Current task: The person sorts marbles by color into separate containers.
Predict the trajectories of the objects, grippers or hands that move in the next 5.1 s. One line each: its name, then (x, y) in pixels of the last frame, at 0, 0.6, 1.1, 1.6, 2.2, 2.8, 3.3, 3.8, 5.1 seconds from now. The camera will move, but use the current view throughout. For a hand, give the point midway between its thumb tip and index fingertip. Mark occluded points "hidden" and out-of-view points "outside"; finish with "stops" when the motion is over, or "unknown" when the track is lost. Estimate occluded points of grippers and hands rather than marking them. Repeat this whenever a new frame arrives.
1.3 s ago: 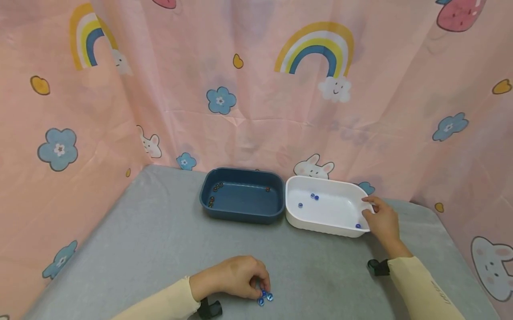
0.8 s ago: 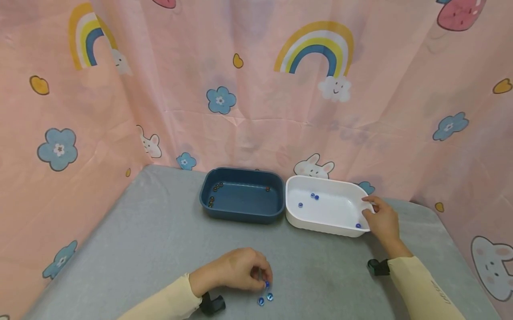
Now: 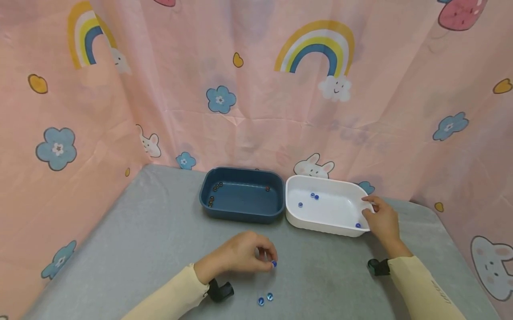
blue glass marble: (274, 263) (286, 239) (292, 221) (300, 204) (315, 203) (319, 208) hidden hidden hidden
left hand: (279, 262) (292, 240) (298, 222) (306, 205) (320, 204) (325, 209) stops

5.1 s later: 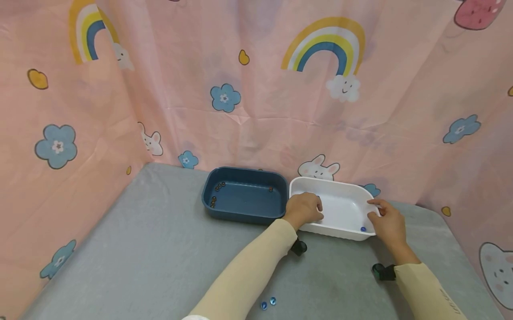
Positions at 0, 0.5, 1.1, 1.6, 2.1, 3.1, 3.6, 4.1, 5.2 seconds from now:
left hand: (327, 214) (330, 211) (336, 206) (334, 211) (331, 225) (305, 245) (292, 262) (279, 283) (272, 304)

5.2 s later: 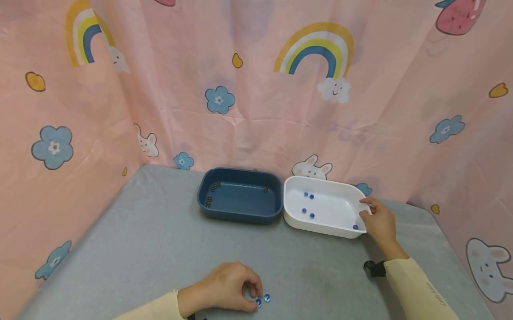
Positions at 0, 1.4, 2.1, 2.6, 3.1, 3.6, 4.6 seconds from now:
blue glass marble: (258, 302) (259, 280) (263, 257) (272, 242) (279, 229) (287, 207) (299, 197)
left hand: (266, 300) (264, 279) (270, 256) (278, 242) (285, 229) (294, 208) (306, 197)

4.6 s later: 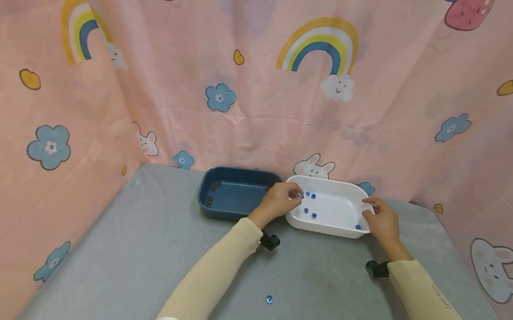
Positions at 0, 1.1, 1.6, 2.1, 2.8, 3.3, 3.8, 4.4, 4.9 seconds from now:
left hand: (308, 197) (314, 200) (315, 201) (313, 203) (311, 201) (315, 200) (320, 197) (319, 208) (319, 225)

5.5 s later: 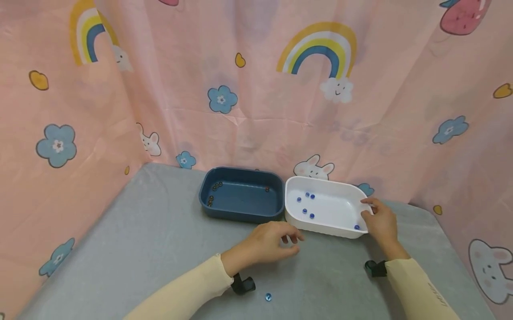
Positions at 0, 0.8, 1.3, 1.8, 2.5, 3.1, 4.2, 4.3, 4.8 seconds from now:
blue glass marble: (268, 297) (268, 297) (268, 297) (268, 297) (268, 297) (274, 290) (283, 256) (285, 253) (299, 236)
left hand: (308, 243) (287, 280) (280, 291) (278, 296) (276, 299) (280, 289) (291, 255) (293, 253) (308, 237)

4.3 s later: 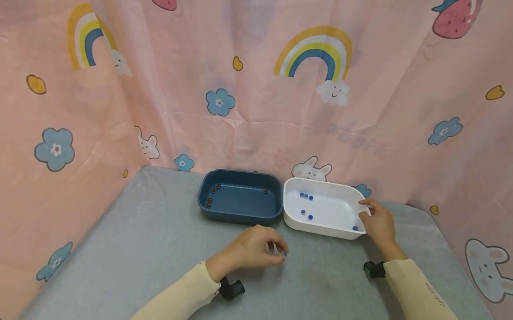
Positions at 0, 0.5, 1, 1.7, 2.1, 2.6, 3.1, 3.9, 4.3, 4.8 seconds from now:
blue glass marble: (284, 254) (297, 237) (306, 221) (313, 210) (319, 206) (321, 204) (321, 205) (322, 206) (320, 207) (318, 210)
left hand: (292, 254) (306, 238) (313, 222) (320, 212) (326, 207) (329, 205) (327, 206) (328, 207) (326, 208) (323, 210)

